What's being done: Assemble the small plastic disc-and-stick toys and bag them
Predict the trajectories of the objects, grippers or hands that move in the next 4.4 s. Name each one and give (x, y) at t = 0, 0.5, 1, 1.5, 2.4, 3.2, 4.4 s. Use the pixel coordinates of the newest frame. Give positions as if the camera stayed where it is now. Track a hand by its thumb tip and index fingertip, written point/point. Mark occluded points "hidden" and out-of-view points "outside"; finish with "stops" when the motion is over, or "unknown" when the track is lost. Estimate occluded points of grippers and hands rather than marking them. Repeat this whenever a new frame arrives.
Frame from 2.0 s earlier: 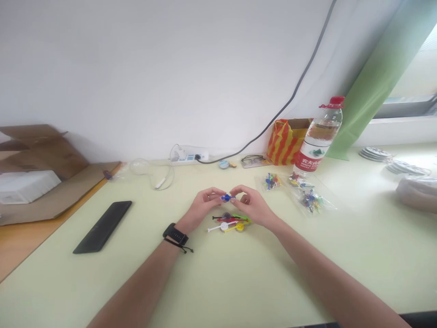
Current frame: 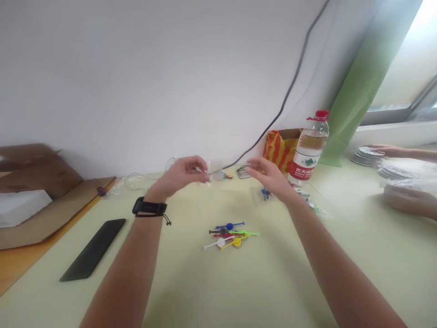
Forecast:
clear plastic bag: (216, 173) (224, 216) (223, 200) (228, 227) (227, 212) (223, 197) (223, 192)
left hand: (211, 178)/(207, 172) (214, 206)/(220, 197) (217, 191)/(217, 189) (217, 195)/(215, 198) (218, 197)/(218, 199) (211, 187)/(210, 194) (217, 185)/(223, 184)
right hand: (246, 172)/(245, 167) (231, 200)/(225, 194) (230, 194)/(228, 193) (232, 194)/(245, 204) (234, 207)/(240, 208) (234, 176)/(236, 181) (236, 173)/(216, 187)

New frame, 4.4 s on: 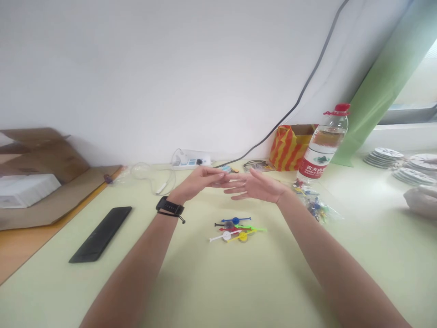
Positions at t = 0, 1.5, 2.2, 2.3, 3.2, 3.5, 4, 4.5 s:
clear plastic bag: (232, 184) (242, 187) (231, 188) (231, 187) (229, 182) (231, 183) (227, 187) (227, 193)
left hand: (226, 177)/(231, 177) (240, 200)/(249, 176) (235, 202)/(240, 176) (235, 203)/(242, 181) (221, 193)/(230, 170) (218, 190)/(229, 171) (217, 192)/(232, 177) (226, 196)/(243, 189)
right hand: (248, 166)/(224, 179) (243, 158)/(233, 178) (235, 199)/(225, 194) (238, 207)/(224, 193) (243, 181)/(237, 172) (249, 173)/(242, 177) (243, 193)/(234, 190) (243, 194)/(227, 192)

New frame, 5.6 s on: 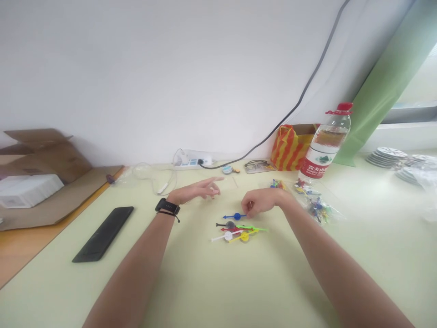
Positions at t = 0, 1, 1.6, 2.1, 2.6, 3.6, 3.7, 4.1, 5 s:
blue disc-and-stick toy: (237, 216) (232, 191) (217, 201) (212, 195) (208, 191) (225, 183) (225, 183) (226, 182) (235, 189)
clear plastic bag: (224, 185) (228, 190) (227, 192) (218, 190) (212, 187) (238, 191) (237, 191) (238, 189) (240, 184)
black disc-and-stick toy: (230, 225) (230, 225) (230, 225) (230, 225) (229, 216) (256, 162) (254, 165) (244, 188) (243, 193)
left hand: (217, 191)/(224, 179) (222, 189)/(234, 184) (223, 186)/(236, 185) (210, 175)/(227, 180) (211, 175)/(218, 181) (230, 191)/(232, 185) (231, 190)/(233, 184) (231, 189)/(233, 182) (237, 200)/(239, 181)
right hand: (249, 220)/(250, 217) (243, 178)/(239, 178) (241, 183)/(240, 186) (234, 203)/(239, 206) (227, 217)/(231, 215) (256, 157)/(256, 160) (256, 159)/(255, 162) (252, 165)/(254, 170) (253, 171)/(248, 172)

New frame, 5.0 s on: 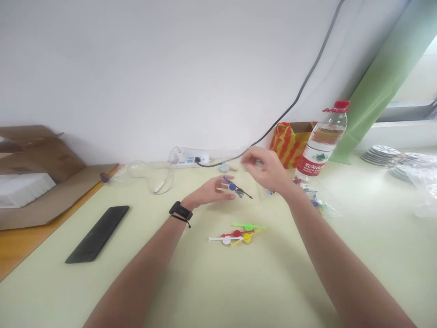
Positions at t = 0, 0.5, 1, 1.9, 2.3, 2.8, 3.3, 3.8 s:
blue disc-and-stick toy: (232, 187) (241, 169) (234, 183) (234, 188) (225, 189) (243, 188) (233, 190) (234, 195)
clear plastic bag: (238, 182) (244, 168) (236, 177) (236, 179) (233, 177) (242, 179) (238, 182) (238, 185)
black disc-and-stick toy: (240, 191) (247, 176) (240, 184) (237, 190) (241, 191) (246, 192) hidden hidden
left hand: (234, 198)/(237, 179) (234, 198)/(236, 176) (233, 198)/(235, 173) (232, 192)/(234, 170) (238, 198)/(240, 183) (236, 202)/(238, 186) stops
right hand: (250, 169)/(245, 170) (256, 159)/(249, 161) (251, 162)/(245, 166) (249, 166)/(241, 169) (246, 164)/(239, 165) (245, 170)/(243, 174) (243, 168)/(242, 170) (244, 173)/(241, 176)

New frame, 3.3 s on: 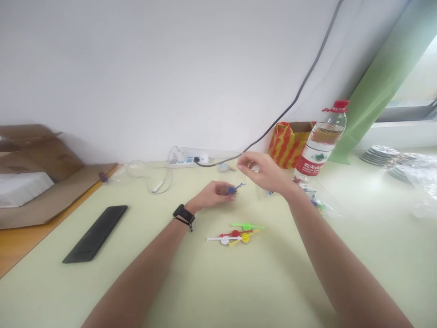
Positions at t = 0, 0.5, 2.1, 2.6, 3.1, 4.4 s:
blue disc-and-stick toy: (231, 190) (233, 195) (227, 198) (229, 200) (226, 190) (230, 194)
clear plastic bag: (236, 182) (237, 185) (236, 187) (239, 191) (234, 184) (238, 185)
green disc-and-stick toy: (247, 227) (247, 227) (247, 227) (247, 227) (247, 227) (245, 174)
left hand: (236, 200)/(238, 191) (240, 203)/(239, 188) (234, 207)/(239, 193) (236, 211)/(241, 198) (234, 195)/(233, 186) (238, 202)/(237, 190)
right hand: (242, 168)/(241, 170) (243, 174)/(240, 176) (249, 189)/(247, 185) (252, 195)/(255, 200) (250, 200)/(250, 200) (255, 174)/(253, 175)

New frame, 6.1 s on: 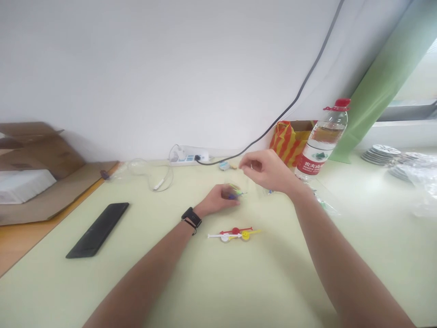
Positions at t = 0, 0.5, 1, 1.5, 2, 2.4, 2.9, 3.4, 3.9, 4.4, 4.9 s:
red disc-and-stick toy: (236, 231) (236, 231) (233, 190) (237, 172) (234, 190) hidden hidden hidden hidden hidden hidden
white disc-and-stick toy: (225, 237) (225, 237) (225, 237) (225, 237) (225, 237) (225, 237) (219, 204) (244, 163) hidden hidden hidden
right hand: (247, 171)/(243, 176) (234, 236)/(232, 233) (236, 188)/(239, 192) (244, 167)/(237, 170) (240, 170)/(242, 178) (226, 205)/(231, 206) (223, 204)/(223, 207) (248, 159)/(248, 167) (243, 169)/(242, 176) (238, 172)/(239, 179) (235, 175)/(241, 185)

